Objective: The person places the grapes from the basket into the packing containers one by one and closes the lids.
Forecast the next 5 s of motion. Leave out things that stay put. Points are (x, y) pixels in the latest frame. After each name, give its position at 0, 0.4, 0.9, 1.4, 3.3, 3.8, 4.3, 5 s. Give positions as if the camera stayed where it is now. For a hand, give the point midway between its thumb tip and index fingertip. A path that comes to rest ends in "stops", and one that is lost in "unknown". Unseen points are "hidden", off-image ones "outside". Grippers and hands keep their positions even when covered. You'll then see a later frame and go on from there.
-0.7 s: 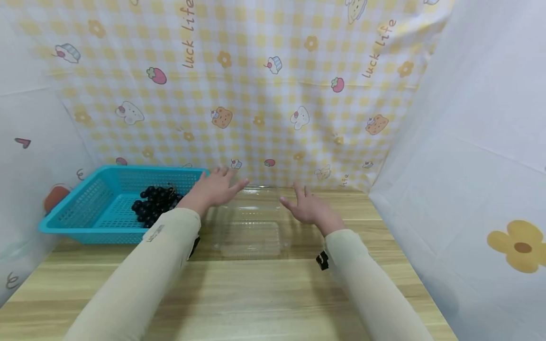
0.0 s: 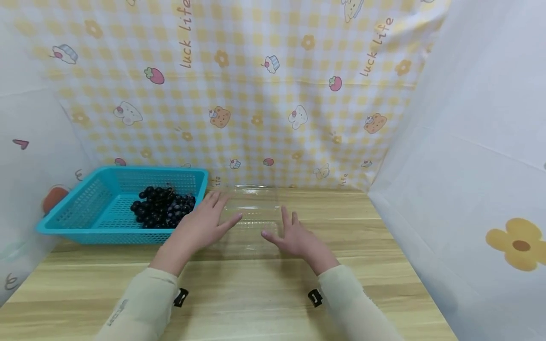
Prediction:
large bunch of black grapes: (152, 206) (152, 206) (152, 206) (152, 206) hidden hidden hidden (147, 181)
left hand: (232, 205) (224, 223) (205, 217) (198, 212) unknown
right hand: (270, 220) (269, 229) (270, 232) (272, 232) stops

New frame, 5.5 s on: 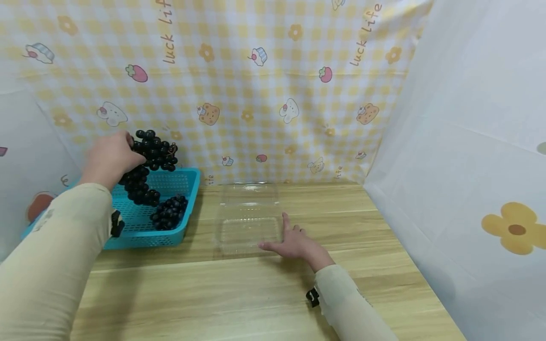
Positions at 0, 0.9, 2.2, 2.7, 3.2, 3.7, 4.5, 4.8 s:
large bunch of black grapes: (147, 164) (206, 166) (242, 199) (247, 207) (244, 216) (253, 217) (257, 224) (259, 225)
left hand: (130, 153) (194, 152) (234, 187) (239, 196) (237, 203) (248, 207) (254, 213) (257, 221)

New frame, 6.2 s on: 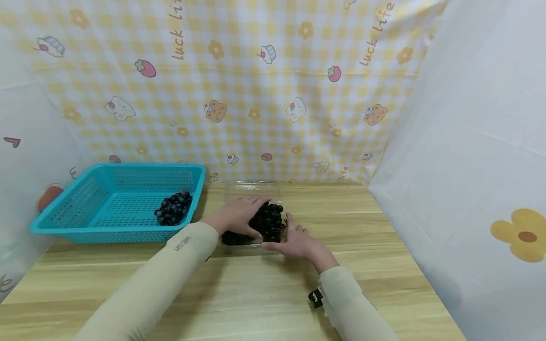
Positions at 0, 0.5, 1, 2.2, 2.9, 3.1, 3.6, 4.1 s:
left hand: (263, 217) (246, 219) (243, 216) (239, 218) (242, 218) stops

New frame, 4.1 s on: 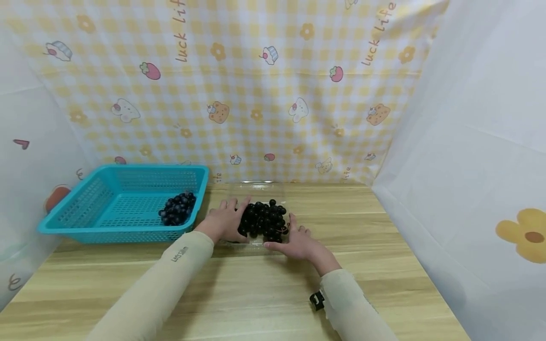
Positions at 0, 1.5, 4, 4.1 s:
large bunch of black grapes: (258, 221) (269, 207) stops
left hand: (246, 220) (188, 180) (165, 219) (164, 217)

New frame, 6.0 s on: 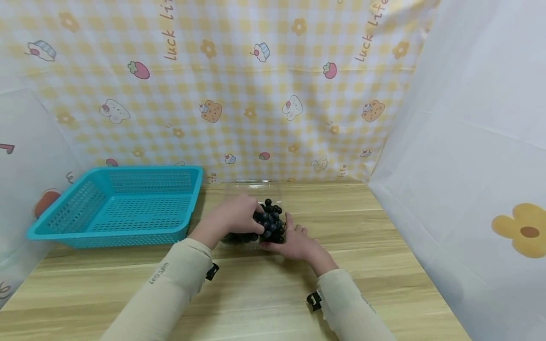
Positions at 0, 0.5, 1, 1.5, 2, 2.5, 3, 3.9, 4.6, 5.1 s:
small bunch of blue-purple grapes: (261, 224) (265, 227) (265, 228) (263, 230) (262, 232) (260, 232) (261, 232) (250, 230) stops
left hand: (259, 226) (260, 228) (258, 223) (255, 232) (253, 231) (253, 233) (255, 233) (230, 193) (235, 200) (230, 196)
right hand: (272, 228) (272, 228) (272, 228) (272, 228) (272, 228) (272, 223) (274, 226) (268, 196) (269, 206) (270, 202)

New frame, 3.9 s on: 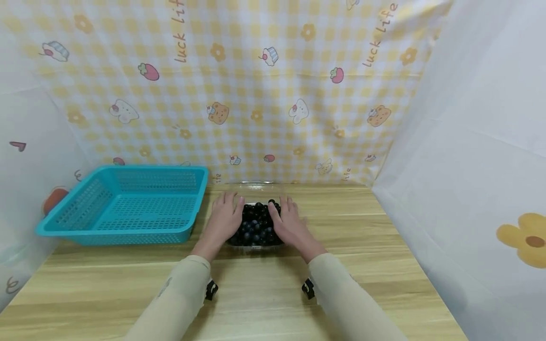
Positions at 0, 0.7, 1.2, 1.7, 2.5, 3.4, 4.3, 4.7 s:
clear plastic clamshell container: (255, 224) (255, 224) (255, 224) (256, 223) (259, 222) (261, 235) stops
large bunch of black grapes: (257, 212) (257, 212) (257, 212) (257, 212) (257, 212) (261, 225) stops
small bunch of blue-purple grapes: (255, 231) (258, 232) (255, 231) (257, 234) (257, 234) (259, 244) stops
left hand: (235, 194) (240, 201) (235, 198) (224, 187) (219, 186) (217, 224) (222, 242) (216, 247)
right hand: (273, 198) (274, 208) (275, 204) (279, 189) (293, 187) (282, 241) (286, 247) (291, 245)

